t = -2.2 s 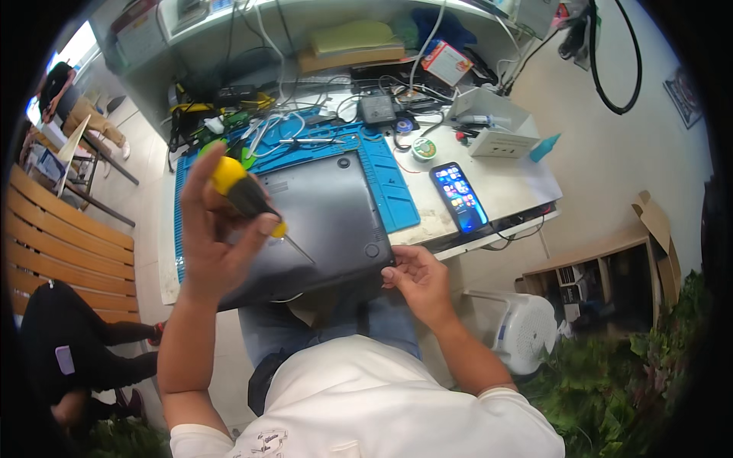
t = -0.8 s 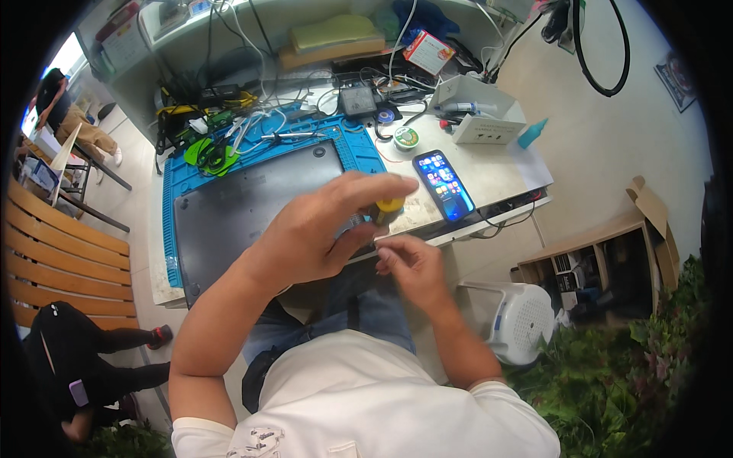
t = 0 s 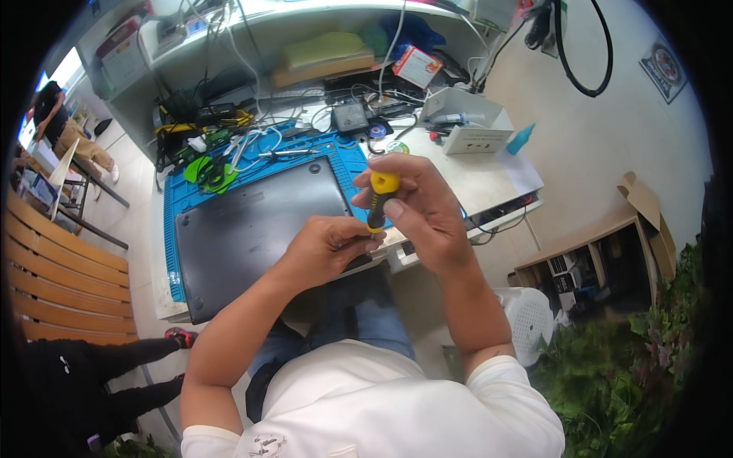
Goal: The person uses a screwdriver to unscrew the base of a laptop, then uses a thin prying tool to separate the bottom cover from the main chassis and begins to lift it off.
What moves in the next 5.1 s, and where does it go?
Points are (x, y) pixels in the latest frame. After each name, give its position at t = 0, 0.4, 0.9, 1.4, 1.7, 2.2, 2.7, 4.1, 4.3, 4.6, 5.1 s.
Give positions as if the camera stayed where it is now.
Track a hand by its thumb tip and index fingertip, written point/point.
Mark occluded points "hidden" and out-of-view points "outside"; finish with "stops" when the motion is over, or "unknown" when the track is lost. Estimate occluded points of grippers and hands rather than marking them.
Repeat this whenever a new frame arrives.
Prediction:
yellow and black screwdriver: (378, 206) (382, 203) (384, 201) (383, 203) (371, 213) (338, 189) (192, 187) (160, 302) (161, 294) (142, 304) (140, 296)
left hand: (373, 250)/(380, 234) (379, 256)/(375, 241) (378, 251)/(379, 230) (376, 251)/(377, 237) (371, 250)/(371, 237) (359, 231)/(357, 220) (244, 225)/(238, 211) (188, 317)/(185, 306) (188, 320)/(182, 312) (185, 320)/(177, 313) (187, 312)/(179, 309)
right hand: (379, 215)/(375, 162) (353, 213)/(353, 177) (351, 205)/(351, 180) (344, 204)/(345, 179) (375, 188)/(370, 171) (363, 249)/(362, 242) (373, 184)/(369, 179) (210, 285)/(185, 246) (138, 326)/(109, 284) (123, 329)/(99, 297) (121, 323)/(106, 304)

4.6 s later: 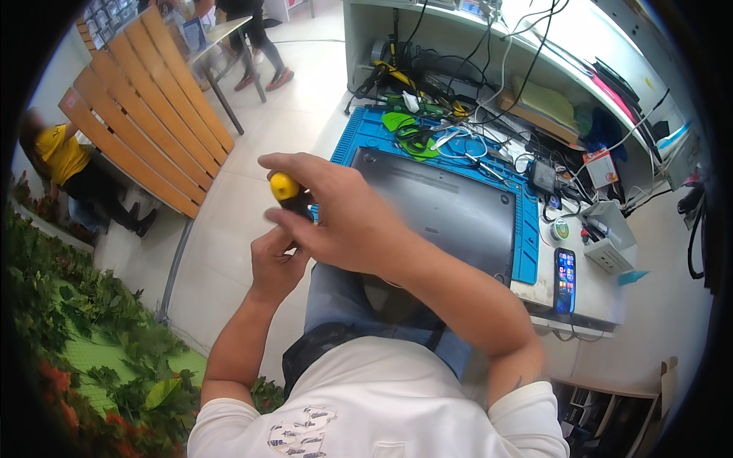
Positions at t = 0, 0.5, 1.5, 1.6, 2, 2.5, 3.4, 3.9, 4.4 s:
yellow and black screwdriver: (293, 200) (293, 192) (294, 186) (293, 186) (292, 188) (284, 192) (256, 157) (279, 155) (264, 160)
slim silver metal tool: (488, 172) (488, 172) (488, 172) (488, 172) (488, 172) (488, 172) (488, 172) (474, 162) hidden
left hand: (311, 240)/(309, 230) (319, 236)/(312, 227) (321, 232)/(315, 220) (323, 234)/(316, 223) (317, 238)/(312, 228) (314, 230)/(310, 220) (301, 197)/(298, 190) (322, 199)/(318, 192) (309, 203)/(306, 195)
right hand: (269, 213)/(265, 162) (267, 204)/(259, 174) (264, 193)/(264, 171) (261, 194)/(261, 170) (266, 196)/(265, 178) (339, 249)/(334, 232) (536, 232)/(534, 226) (484, 173)/(482, 170) (463, 128)/(457, 122)

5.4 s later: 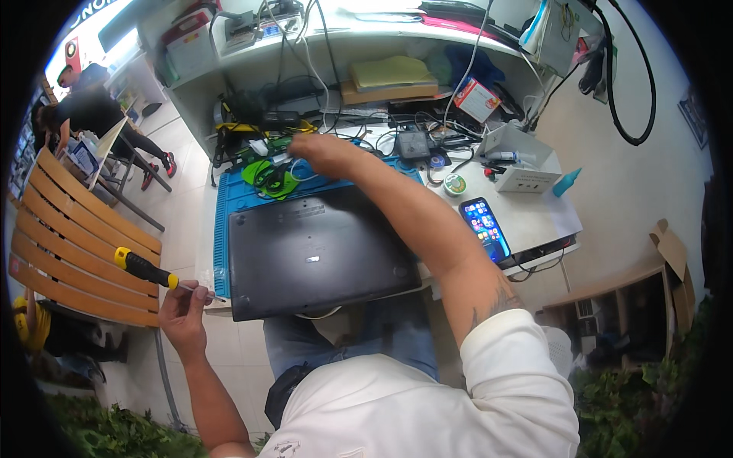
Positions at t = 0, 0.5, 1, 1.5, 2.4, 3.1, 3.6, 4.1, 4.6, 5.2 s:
yellow and black screwdriver: (149, 271) (149, 275) (144, 276) (147, 274) (152, 271) (235, 179) (281, 187) (272, 188) (290, 185) (296, 184)
left hand: (198, 288)/(194, 285) (194, 290)/(191, 286) (190, 291)/(187, 286) (194, 290)/(191, 286) (201, 289)/(198, 284) (271, 215)/(271, 205) (303, 222)/(302, 214) (305, 225)/(297, 220) (306, 226)/(302, 209) (317, 224)/(309, 217)
right hand: (299, 158)/(288, 153) (508, 135)/(501, 123) (530, 188)/(518, 167) (495, 168)/(497, 153) (444, 151)/(448, 143) (327, 256)/(324, 222) (334, 227)/(329, 199) (268, 203)/(262, 163) (262, 191)/(262, 170) (255, 180)/(257, 155)

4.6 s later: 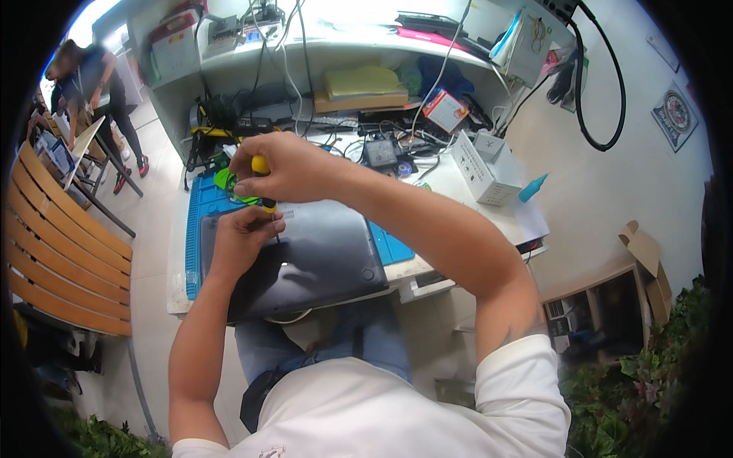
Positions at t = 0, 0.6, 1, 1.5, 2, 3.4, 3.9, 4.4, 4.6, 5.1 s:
yellow and black screwdriver: (266, 187) (271, 186) (262, 189) (251, 170) (160, 202) (160, 229) (168, 237) (156, 233) (155, 239) (152, 244)
left hand: (279, 229)/(275, 212) (290, 226)/(282, 219) (283, 225)/(277, 219) (275, 211)/(271, 204) (202, 226)/(201, 222) (193, 256)/(193, 249) (195, 264)/(198, 259) (198, 265)/(195, 259) stops
right hand: (240, 190)/(240, 170) (233, 179)/(236, 155) (251, 147)/(240, 153) (283, 238)/(282, 230) (397, 213)/(394, 207) (332, 218)/(346, 189) (190, 255)/(179, 203) (146, 241)/(143, 219) (148, 252)/(141, 226) (144, 252)/(133, 230)

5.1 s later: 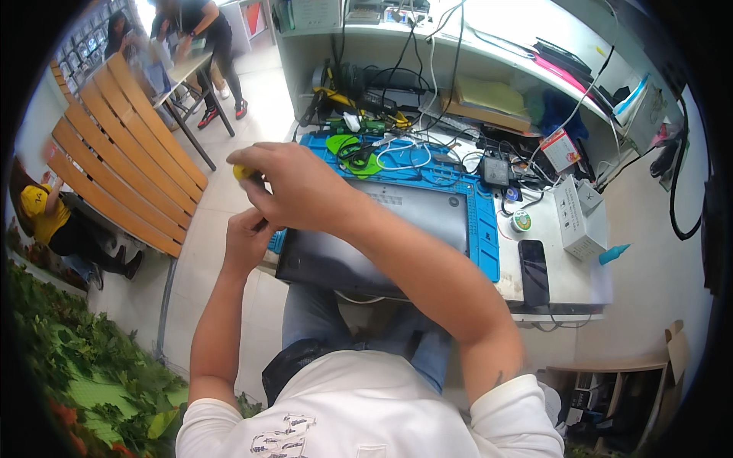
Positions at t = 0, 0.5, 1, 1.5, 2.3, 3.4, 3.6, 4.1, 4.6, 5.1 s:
yellow and black screwdriver: (251, 183) (261, 176) (256, 170) (253, 174) (263, 149) (375, 137) stops
thin prying tool: hidden hidden hidden hidden hidden hidden hidden (360, 181) (360, 180) (295, 172)
left hand: (283, 221)/(281, 215) (290, 222)/(286, 210) (292, 215)/(288, 209) (287, 216)/(282, 207) (302, 192)/(301, 184) (339, 143)/(339, 136) (344, 171)/(347, 167) (359, 176)/(351, 180) (361, 167)/(349, 182) (297, 180)/(298, 174)
right hand: (241, 189)/(235, 163) (237, 182)/(232, 159) (234, 180)/(234, 146) (235, 185)/(239, 151) (316, 222)/(319, 214) (415, 202)/(415, 197) (401, 201)/(400, 194) (388, 184)/(398, 185) (382, 179)/(396, 184) (385, 190)/(391, 187)

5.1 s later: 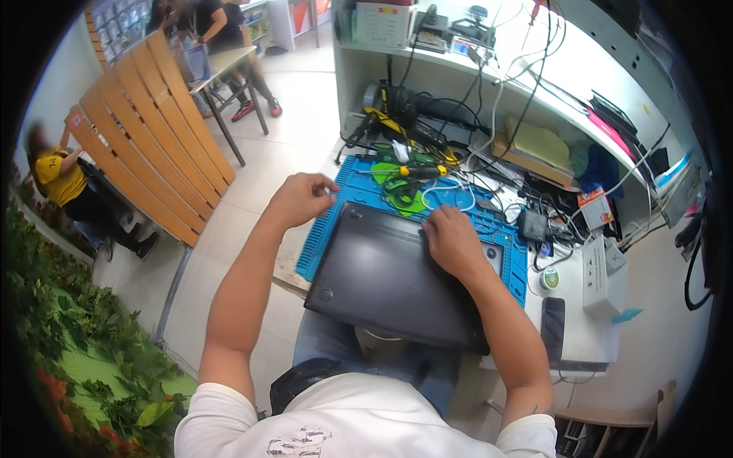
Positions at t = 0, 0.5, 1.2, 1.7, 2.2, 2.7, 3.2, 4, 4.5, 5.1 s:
thin prying tool: (333, 194) (335, 227) (339, 219) (341, 213) (343, 214) (343, 209) (341, 207) (338, 204) (426, 185) hidden
left hand: (335, 203)/(336, 196) (330, 227)/(332, 223) (327, 223)/(327, 217) (336, 215)/(338, 213) (339, 213)/(338, 210) (339, 211)/(339, 206) (340, 208)/(342, 203) (333, 201)/(332, 199) (415, 187)/(420, 185) (475, 204)/(474, 198)
right hand: (423, 227)/(430, 225) (381, 219)/(388, 213) (375, 215)/(377, 209) (362, 210)/(363, 204) (361, 206)/(365, 201) (361, 203)/(364, 203) (362, 203)/(365, 201) (341, 321)/(357, 281) (463, 342)/(469, 333) (469, 335)/(475, 334)

